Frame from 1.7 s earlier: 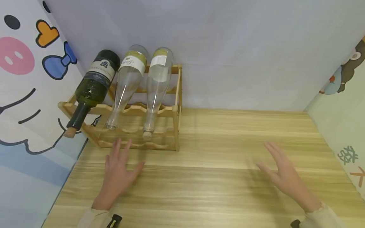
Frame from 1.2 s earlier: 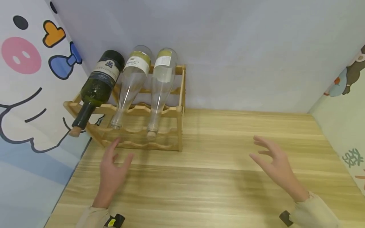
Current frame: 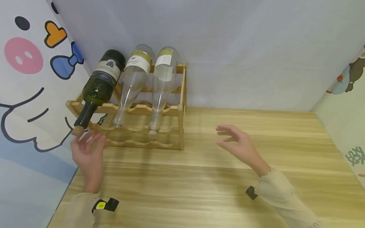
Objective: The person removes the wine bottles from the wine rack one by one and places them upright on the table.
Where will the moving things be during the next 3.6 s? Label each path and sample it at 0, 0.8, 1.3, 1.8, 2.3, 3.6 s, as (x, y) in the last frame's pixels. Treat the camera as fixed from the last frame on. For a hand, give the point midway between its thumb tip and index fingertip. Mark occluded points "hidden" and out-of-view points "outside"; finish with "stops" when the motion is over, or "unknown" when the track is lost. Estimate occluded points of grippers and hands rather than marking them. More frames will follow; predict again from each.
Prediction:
dark green wine bottle: (101, 85) (101, 85) (101, 85) (101, 86) (98, 85) (89, 83)
left hand: (98, 133) (89, 117) (92, 112) (93, 112) (88, 108) (69, 94)
right hand: (213, 134) (189, 126) (175, 124) stops

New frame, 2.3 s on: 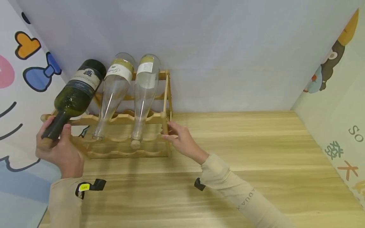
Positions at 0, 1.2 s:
dark green wine bottle: (76, 95) (65, 94)
left hand: (66, 120) (41, 106)

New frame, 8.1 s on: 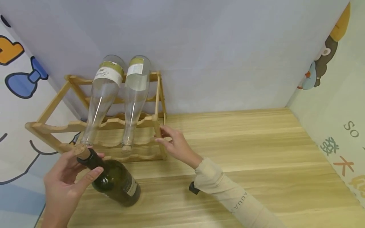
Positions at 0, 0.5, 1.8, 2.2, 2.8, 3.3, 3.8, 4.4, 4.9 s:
left hand: (100, 156) (93, 156) (41, 138) (38, 131) (45, 121) stops
right hand: (154, 134) (160, 136) (146, 159) (134, 161) (112, 165) (97, 164) (94, 162) (94, 161) (100, 165)

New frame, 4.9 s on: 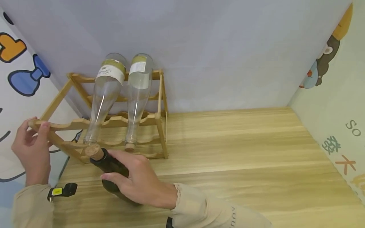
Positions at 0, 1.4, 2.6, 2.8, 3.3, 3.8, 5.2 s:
dark green wine bottle: (117, 178) (159, 163) (184, 128) (184, 124) (187, 117) (190, 111) (191, 110)
right hand: (103, 162) (147, 144) (176, 106) (177, 102) (181, 95) (185, 90) (191, 92)

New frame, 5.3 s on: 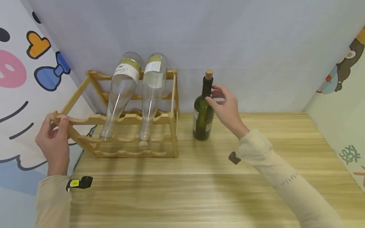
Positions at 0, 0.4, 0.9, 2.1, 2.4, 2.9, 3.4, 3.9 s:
left hand: (69, 115) (69, 114) (66, 115) (96, 118) (105, 123) (112, 123) (119, 118) (120, 118)
right hand: (205, 94) (204, 101) (196, 112) (172, 121) stops

